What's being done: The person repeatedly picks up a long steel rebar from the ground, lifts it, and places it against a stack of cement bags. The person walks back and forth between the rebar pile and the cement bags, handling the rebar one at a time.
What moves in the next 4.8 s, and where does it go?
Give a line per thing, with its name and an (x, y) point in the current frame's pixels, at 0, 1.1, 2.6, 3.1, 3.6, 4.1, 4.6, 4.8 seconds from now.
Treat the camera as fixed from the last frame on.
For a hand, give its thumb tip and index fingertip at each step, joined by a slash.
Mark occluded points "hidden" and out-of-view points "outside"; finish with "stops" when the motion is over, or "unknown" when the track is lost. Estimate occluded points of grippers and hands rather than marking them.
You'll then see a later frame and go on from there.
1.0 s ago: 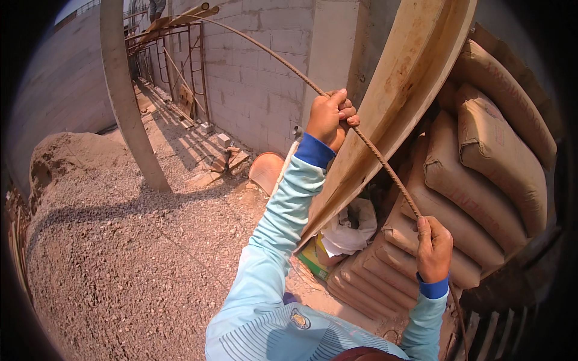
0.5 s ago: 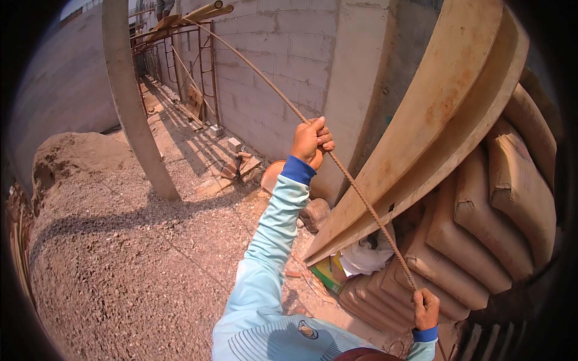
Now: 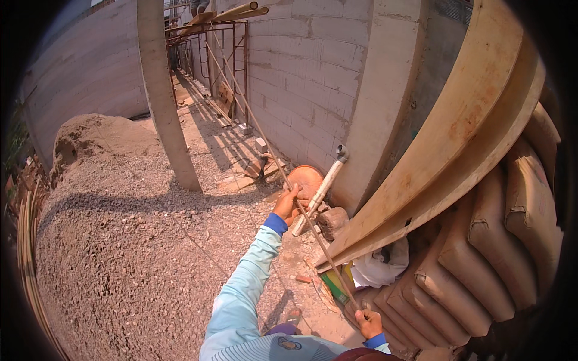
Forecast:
long steel rebar: (305, 217) (281, 189) (278, 222) (284, 223) (322, 212) (395, 171) (464, 128) (469, 121)
left hand: (294, 184)/(302, 188) (326, 283)/(331, 287) (316, 285)/(316, 282) (311, 284)/(316, 287) (358, 258)/(364, 258) (434, 219)/(435, 220) (497, 164)/(497, 172) (505, 158)/(504, 167)
right hand: (359, 312)/(359, 319) (308, 249)/(310, 258) (321, 313)/(319, 321) (327, 309)/(328, 317) (368, 306)/(372, 316) (448, 279)/(445, 291) (516, 245)/(512, 263) (523, 241)/(519, 260)

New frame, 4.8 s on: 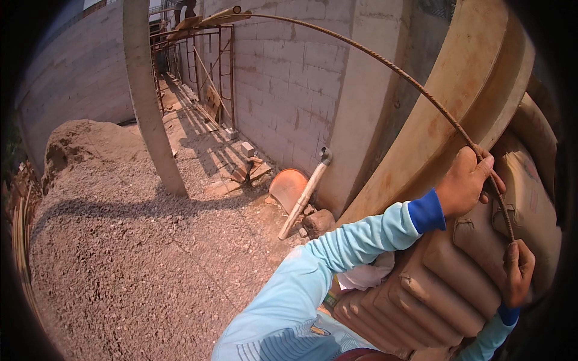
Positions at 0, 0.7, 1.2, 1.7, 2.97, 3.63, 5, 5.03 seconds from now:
long steel rebar: (447, 116) (442, 122) (384, 195) (307, 152) (317, 190) (324, 206) (387, 213) (379, 210)
left hand: (488, 153)/(488, 163) (479, 163)/(479, 172) (374, 210)/(398, 203) (348, 233)/(357, 232) (383, 295)/(377, 307) (279, 137)/(293, 138) (367, 167)/(378, 166) (371, 174)/(380, 170)
right hand: (513, 242)/(508, 262) (501, 248)/(498, 266) (413, 250)/(412, 258) (316, 191)/(326, 181) (333, 214)/(335, 227) (384, 323)/(377, 329) (420, 309)/(414, 312) (422, 304)/(416, 310)

